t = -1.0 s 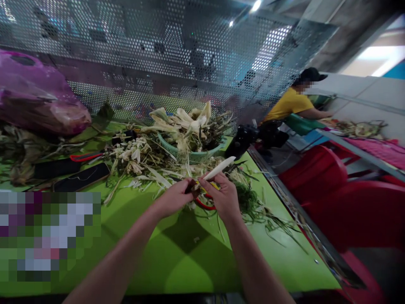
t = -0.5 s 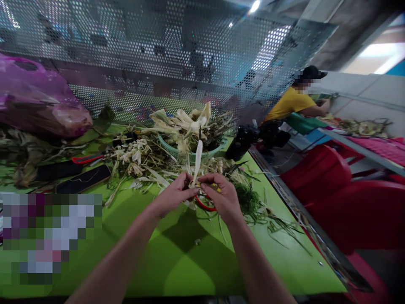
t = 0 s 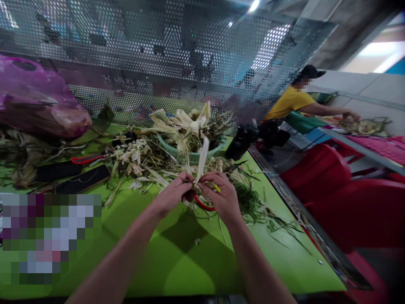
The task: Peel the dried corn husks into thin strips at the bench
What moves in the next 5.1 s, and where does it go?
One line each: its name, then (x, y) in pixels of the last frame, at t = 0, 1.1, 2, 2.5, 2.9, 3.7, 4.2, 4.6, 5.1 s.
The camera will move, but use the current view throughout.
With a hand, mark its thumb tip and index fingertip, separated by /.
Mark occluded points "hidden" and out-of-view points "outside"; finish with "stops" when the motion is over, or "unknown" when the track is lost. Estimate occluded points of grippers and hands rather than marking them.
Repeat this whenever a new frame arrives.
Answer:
pale dried corn husk piece: (201, 165) (179, 179) (178, 181) (183, 176) (184, 179) (188, 191) (182, 194) (183, 193) (189, 181)
left hand: (194, 184)/(193, 184) (196, 185)/(193, 182) (197, 188)/(193, 183) (196, 183)/(195, 182) (196, 185)/(195, 184) (193, 184)/(192, 184) (193, 182)/(191, 181) (192, 182)/(191, 181) (190, 174)/(186, 175)
right hand: (200, 183)/(200, 184) (200, 186)/(198, 181) (202, 183)/(203, 185) (199, 186)/(199, 187) (202, 185)/(201, 186) (206, 180)/(204, 176) (204, 183)/(204, 178) (205, 182)/(206, 178) (200, 184)/(200, 185)

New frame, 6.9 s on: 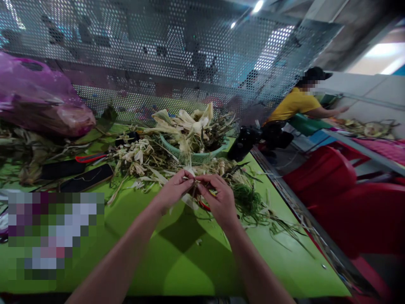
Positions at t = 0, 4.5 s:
right hand: (201, 185)/(197, 180) (230, 183)/(226, 170)

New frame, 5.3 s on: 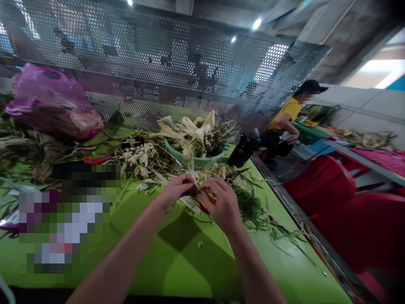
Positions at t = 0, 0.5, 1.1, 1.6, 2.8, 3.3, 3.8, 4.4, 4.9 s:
pale dried corn husk piece: (196, 182) (196, 189) (194, 198) (194, 189) (192, 184) (191, 181) (189, 181) (193, 191) (197, 184)
left hand: (198, 185)/(194, 184) (198, 188)/(196, 184) (201, 193)/(200, 193) (202, 186)/(200, 191) (198, 182)/(195, 185) (195, 179)/(192, 182) (190, 176)/(188, 183) (195, 191)/(195, 191) (199, 184)/(197, 183)
right hand: (205, 191)/(201, 190) (203, 189)/(203, 190) (207, 190)/(202, 186) (209, 183)/(205, 182) (204, 187)/(202, 185) (206, 185)/(206, 184) (199, 192)/(200, 193) (195, 199)/(193, 199) (204, 185)/(206, 186)

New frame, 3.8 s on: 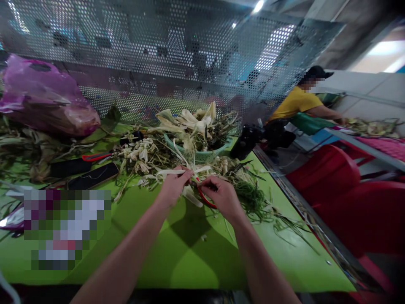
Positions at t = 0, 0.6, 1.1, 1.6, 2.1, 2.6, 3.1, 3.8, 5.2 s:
pale dried corn husk piece: (191, 176) (196, 186) (199, 179) (202, 175) (197, 176) (205, 171) (206, 173) (200, 173) (202, 171)
left hand: (191, 171)/(189, 177) (197, 186)/(197, 186) (201, 178)/(199, 177) (200, 175)/(198, 179) (197, 173)/(196, 175) (207, 181)/(206, 182) (203, 181)/(201, 180) (197, 174)/(195, 174) (208, 180)/(207, 186)
right hand: (202, 186)/(202, 187) (198, 194)/(196, 194) (207, 180)/(209, 180) (206, 182)/(205, 181) (204, 185)/(199, 182) (209, 178)/(211, 178) (209, 179)/(211, 181) (205, 177)/(203, 178) (209, 179)/(212, 180)

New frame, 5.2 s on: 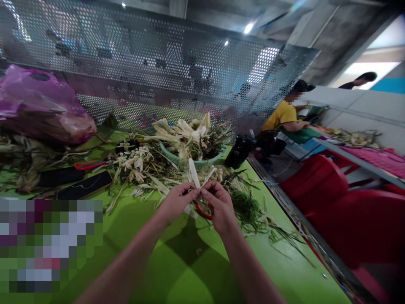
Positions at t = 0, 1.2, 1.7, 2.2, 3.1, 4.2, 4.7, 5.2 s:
left hand: (201, 190)/(201, 197) (194, 200)/(199, 198) (195, 191)/(192, 197) (195, 188)/(196, 195) (195, 189)/(197, 195) (196, 194)/(196, 190) (195, 201)/(198, 190) (196, 198)/(198, 189)
right hand: (203, 190)/(206, 190) (198, 194)/(196, 194) (196, 195)/(195, 192) (198, 191)/(197, 193) stops

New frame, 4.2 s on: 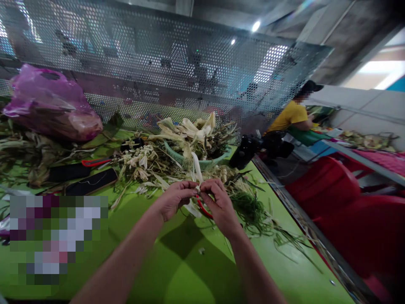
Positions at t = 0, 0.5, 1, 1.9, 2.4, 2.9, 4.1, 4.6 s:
pale dried corn husk piece: (199, 177) (200, 177) (200, 176) (203, 175) (194, 169) (197, 172) (193, 178) (193, 177)
left hand: (201, 193)/(200, 189) (200, 200)/(202, 190) (201, 197)/(202, 189) (203, 196)/(207, 188) (197, 182)/(197, 179) (199, 182)/(198, 177) (196, 180)/(196, 175) (199, 183)/(200, 178)
right hand: (203, 191)/(201, 195) (203, 191)/(201, 193) (204, 190)/(201, 193) (203, 193)/(201, 193) (203, 192)/(204, 197) (195, 194)/(193, 195) (188, 212)/(186, 212) (211, 188)/(211, 185)

